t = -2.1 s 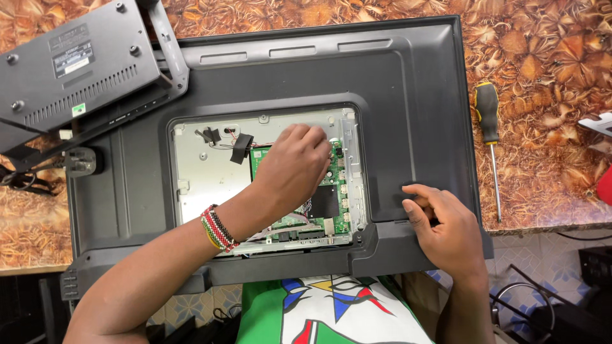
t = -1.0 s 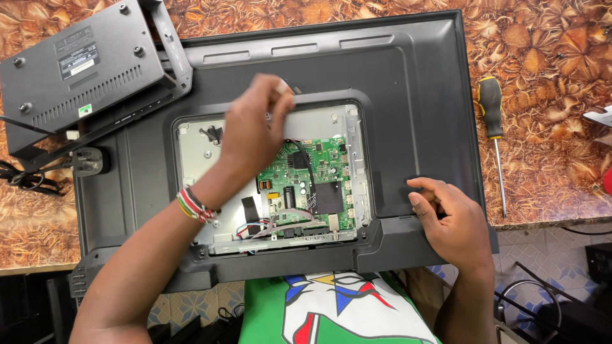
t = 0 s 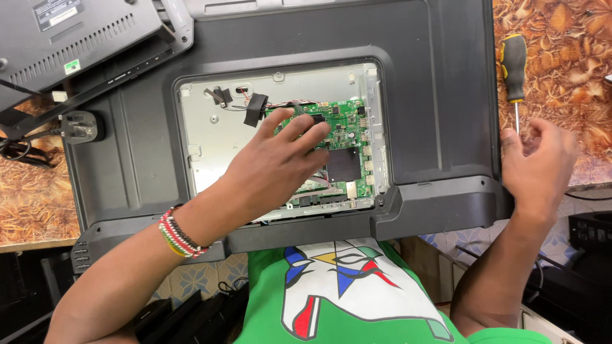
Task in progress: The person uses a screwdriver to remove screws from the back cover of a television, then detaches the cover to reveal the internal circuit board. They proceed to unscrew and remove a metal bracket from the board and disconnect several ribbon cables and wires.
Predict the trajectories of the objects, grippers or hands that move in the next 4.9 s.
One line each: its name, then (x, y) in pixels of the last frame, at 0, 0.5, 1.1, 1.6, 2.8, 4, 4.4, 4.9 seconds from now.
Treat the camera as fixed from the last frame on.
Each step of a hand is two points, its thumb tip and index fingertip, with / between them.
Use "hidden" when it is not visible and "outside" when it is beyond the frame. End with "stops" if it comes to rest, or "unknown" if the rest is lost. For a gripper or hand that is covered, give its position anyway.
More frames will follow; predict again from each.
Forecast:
yellow and black screwdriver: (515, 99) (553, 87) (482, 213) (508, 208) (492, 136) (517, 134) (511, 136) (449, 110)
short slotted metal bracket: (376, 132) (376, 132) (376, 132) (376, 132) (374, 133) (423, 102) (409, 94) (409, 89)
left hand: (315, 162)/(311, 163) (308, 163)/(311, 160) (344, 179)/(351, 170) (355, 203)/(358, 191) (379, 77)/(342, 89) (396, 37)/(378, 50) (406, 36)/(368, 46) (268, 225)/(257, 201)
right hand: (508, 132)/(528, 123) (543, 125)/(538, 123) (414, 205)/(393, 197) (439, 192)/(417, 190) (476, 161)/(445, 173) (496, 158)/(467, 175) (491, 160)/(462, 176) (451, 139)/(461, 116)

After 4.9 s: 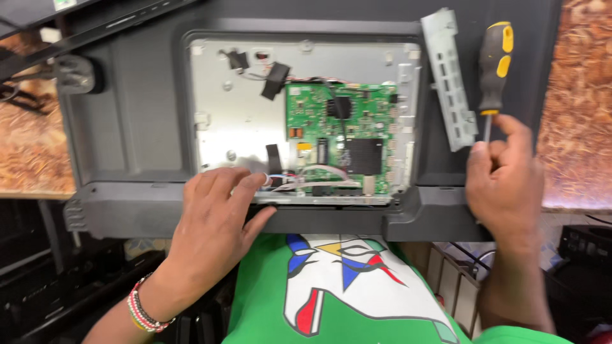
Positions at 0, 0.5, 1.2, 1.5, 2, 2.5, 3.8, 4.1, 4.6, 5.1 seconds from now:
yellow and black screwdriver: (490, 111) (475, 107) (475, 107) (475, 107) (475, 107) (488, 105) (453, 178) (438, 156) (435, 153) (432, 155)
long metal bracket with round holes: (320, 200) (274, 197) (300, 208) (316, 228) (509, 47) (521, 48) stops
grey ribbon cable: (320, 183) (320, 183) (320, 183) (320, 183) (320, 183) (320, 183) (322, 188) (323, 190) (323, 190) (322, 165)
left hand: (272, 210)/(263, 184) (231, 196)/(231, 191) (236, 210)/(234, 207) (206, 238)/(218, 216) (267, 201)/(272, 195) (294, 192)/(281, 171) (304, 175)/(293, 194) (299, 173)/(291, 201) (295, 179)/(291, 201) (323, 177)/(310, 147)
right hand: (484, 145)/(501, 120) (426, 192)/(440, 165) (381, 205)/(380, 199) (424, 212)/(421, 214) (546, 122)/(555, 119) (495, 157)/(491, 146) (387, 195)/(369, 205) (383, 188)/(369, 203) stops

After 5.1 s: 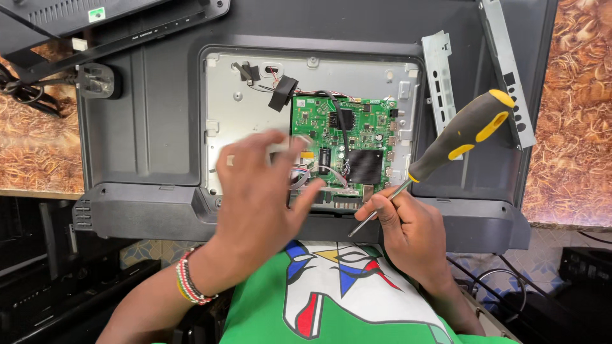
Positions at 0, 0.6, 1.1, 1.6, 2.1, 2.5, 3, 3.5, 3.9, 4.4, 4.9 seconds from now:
yellow and black screwdriver: (424, 167) (418, 165) (409, 164) (398, 166) (416, 165) (415, 164) (416, 162) (516, 175) (444, 231) (429, 216) (365, 226)
grey ribbon cable: (320, 174) hidden hidden (250, 153) (260, 159) (269, 164) (281, 170) (281, 170) (317, 162) (238, 137) (252, 135)
thin antenna wire: hidden hidden hidden hidden hidden hidden (360, 60) (333, 90) stops
left hand: (321, 185)/(310, 156) (355, 200)/(334, 191) (349, 187)/(335, 204) (254, 130)/(227, 105) (351, 171)/(346, 173) (346, 178)/(342, 177) (329, 114)/(338, 109) (301, 177)/(296, 98) (291, 180)/(283, 142) (237, 166)/(205, 126) (335, 254)/(331, 223)
right hand: (379, 197)/(364, 215) (377, 197)/(367, 212) (377, 197)/(369, 211) (387, 200)/(375, 224) (409, 198)/(390, 219) (410, 197)/(388, 216) (410, 197)/(392, 217) (464, 212)/(440, 221) (372, 209)/(358, 200) (356, 197)/(349, 192) (344, 225)/(353, 209)

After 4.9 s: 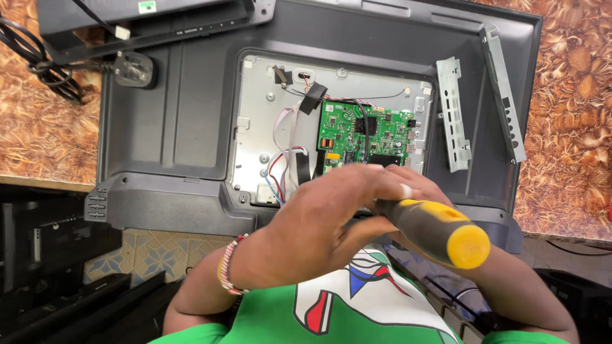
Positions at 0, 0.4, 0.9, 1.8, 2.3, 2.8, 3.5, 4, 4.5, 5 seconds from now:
yellow and black screwdriver: (406, 215) (404, 198) (396, 216) (577, 167) (481, 80) (454, 69) (424, 53) (410, 56) (419, 65) (441, 52)
black wrapped cable: (365, 124) (365, 124) (365, 124) (365, 124) (365, 128) (288, 119) hidden hidden hidden hidden
left hand: (399, 230)/(395, 203) (389, 220)/(393, 195) (387, 217)/(394, 203) (335, 179)/(343, 196) (364, 175)/(351, 154) (266, 141)/(259, 134) (443, 83)/(420, 61) (415, 91)/(412, 78) (415, 89)/(404, 72) (357, 88)/(355, 95)
right hand: (371, 221)/(377, 208) (377, 215)/(366, 198) (375, 202)/(371, 192) (496, 155)/(477, 146) (418, 90)/(411, 95) (394, 91)/(396, 91) (380, 95)/(384, 107) (375, 95)/(377, 113) (388, 91)/(389, 110) (388, 78)/(385, 75)

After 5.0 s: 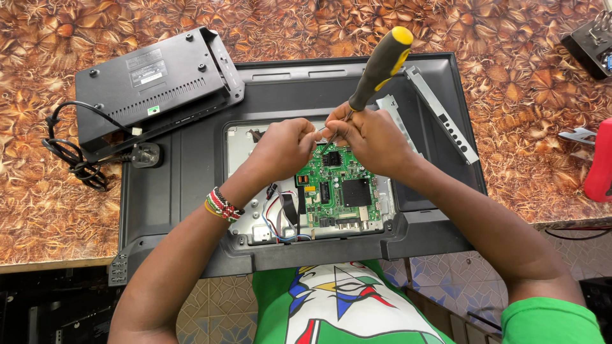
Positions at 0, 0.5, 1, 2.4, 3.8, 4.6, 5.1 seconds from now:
yellow and black screwdriver: (361, 97) (433, 86) (429, 105) (411, 98) (430, 91) (479, 201) (450, 214)
left hand: (315, 135)/(316, 140) (339, 154)/(347, 157) (364, 112)/(380, 119) (410, 118)/(412, 107) (363, 124)/(362, 121) (376, 151)/(386, 168) (414, 178)/(423, 192)
right hand: (329, 122)/(329, 121) (381, 108)/(374, 114) (386, 118)/(389, 125) (379, 136)/(389, 147) (400, 115)/(391, 112) (429, 205)/(421, 196) (412, 223)/(400, 213)

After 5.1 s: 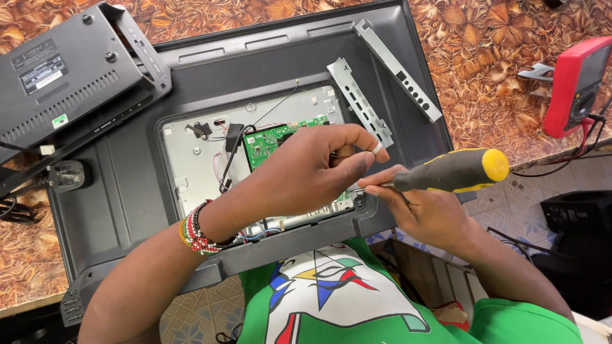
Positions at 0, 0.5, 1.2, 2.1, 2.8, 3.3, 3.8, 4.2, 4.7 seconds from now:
yellow and black screwdriver: (416, 179) (394, 201) (389, 185) (395, 181) (471, 168) (489, 80) (467, 81) (437, 84) (437, 84)
left hand: (368, 155)/(381, 168) (391, 222)/(385, 195) (378, 200)/(369, 183) (374, 200)/(366, 181) (346, 190)/(359, 195) (250, 150)/(245, 168) (246, 152)/(238, 153) (251, 156)/(245, 156) (255, 156)/(245, 162)
right hand: (379, 195)/(366, 185) (366, 215)/(373, 211) (383, 196)/(370, 191) (380, 192)/(375, 172) (405, 170)/(386, 166) (483, 95)/(483, 98) (464, 95)/(474, 96) (308, 114)/(306, 114) (288, 125)/(290, 127)

